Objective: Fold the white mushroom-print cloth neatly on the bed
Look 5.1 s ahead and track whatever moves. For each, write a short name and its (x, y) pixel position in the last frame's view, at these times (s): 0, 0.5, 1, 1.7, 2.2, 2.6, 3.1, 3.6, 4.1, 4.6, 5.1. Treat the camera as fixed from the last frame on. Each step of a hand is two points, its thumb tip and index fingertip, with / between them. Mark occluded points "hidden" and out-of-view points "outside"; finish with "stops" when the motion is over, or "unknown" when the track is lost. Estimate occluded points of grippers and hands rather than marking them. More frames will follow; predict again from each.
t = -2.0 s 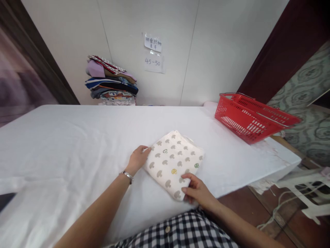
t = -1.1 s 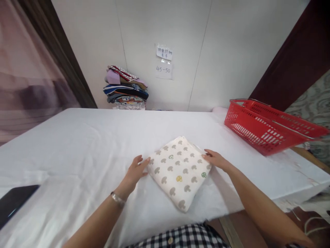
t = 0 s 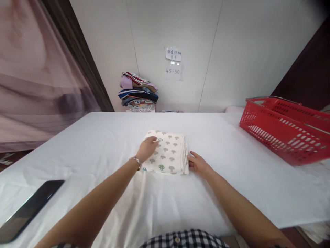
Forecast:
left hand: (158, 143)/(158, 141) (180, 159)/(179, 156) (178, 155)/(178, 151) (190, 172)/(185, 157) (187, 173)/(184, 156) (165, 172)/(166, 158) (139, 166)/(139, 156) (132, 166)/(137, 161) (135, 165)/(137, 159) (132, 166)/(136, 160) (130, 166)/(134, 163)
right hand: (187, 156)/(190, 152) (188, 160)/(188, 150) (189, 158)/(189, 150) (189, 158)/(189, 150) (184, 156)/(188, 149) (187, 161)/(192, 148) (180, 174)/(176, 167) (179, 175)/(175, 170) (178, 142)/(180, 135) (180, 136)/(182, 139) (164, 145)/(167, 137)

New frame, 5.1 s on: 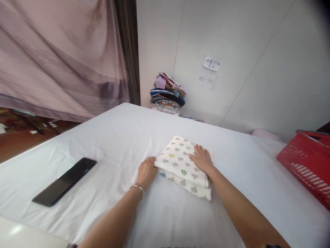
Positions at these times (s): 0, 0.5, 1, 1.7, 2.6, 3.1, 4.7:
left hand: (153, 166)/(157, 164) (154, 166)/(156, 164) (154, 167)/(156, 165) (153, 166)/(157, 162) (175, 170)/(172, 158) stops
right hand: (190, 155)/(193, 146) (187, 158)/(191, 149) (199, 166)/(203, 156) (203, 175)/(213, 164) (181, 180)/(185, 165) (173, 149)/(176, 140) (190, 165)/(193, 154)

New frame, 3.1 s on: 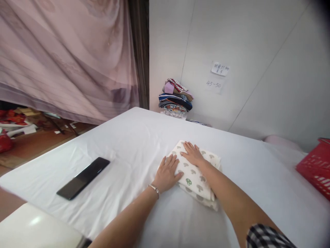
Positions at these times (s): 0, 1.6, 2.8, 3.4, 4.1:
white mushroom-print cloth: (197, 172) (193, 169) (191, 168) (204, 177) (204, 186)
left hand: (182, 173)/(180, 161) (182, 172)/(180, 161) (196, 201)/(201, 183) (180, 168)/(181, 162) (185, 173)/(188, 173)
right hand: (181, 152)/(183, 143) (198, 170)/(201, 158) (213, 172)/(207, 170) (222, 185)/(220, 175) (226, 185)/(228, 162)

